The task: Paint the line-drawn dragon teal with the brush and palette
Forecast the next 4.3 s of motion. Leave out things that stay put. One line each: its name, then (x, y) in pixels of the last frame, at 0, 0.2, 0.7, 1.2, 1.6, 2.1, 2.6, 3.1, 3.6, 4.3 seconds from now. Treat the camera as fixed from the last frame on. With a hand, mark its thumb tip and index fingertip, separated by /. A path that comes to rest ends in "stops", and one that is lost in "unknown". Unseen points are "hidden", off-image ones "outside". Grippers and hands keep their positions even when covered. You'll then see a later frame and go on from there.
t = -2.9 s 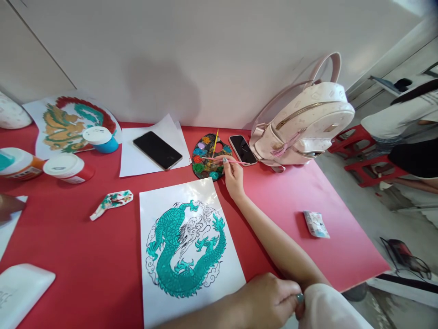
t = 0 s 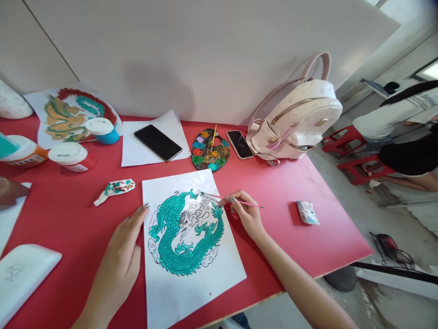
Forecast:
pink paintbrush: (231, 200) (231, 200) (231, 200) (233, 201) (234, 201) (244, 188) (225, 148) (218, 149) (239, 168) (225, 183)
right hand: (231, 197)/(227, 202) (230, 197)/(226, 202) (231, 197)/(227, 202) (232, 198)/(228, 203) (235, 198)/(230, 203) (243, 188)/(241, 188) (220, 149)/(213, 153) (211, 148)/(206, 152) (239, 165)/(232, 171) (224, 181)/(218, 188)

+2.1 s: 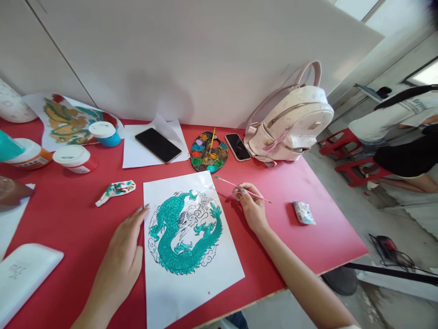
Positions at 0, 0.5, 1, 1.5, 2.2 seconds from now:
pink paintbrush: (242, 189) (223, 150) (217, 151) (237, 169) (224, 184)
right hand: (241, 188)/(239, 189) (219, 151)/(212, 155) (210, 150)/(205, 155) (237, 166)/(231, 172) (223, 181)/(217, 188)

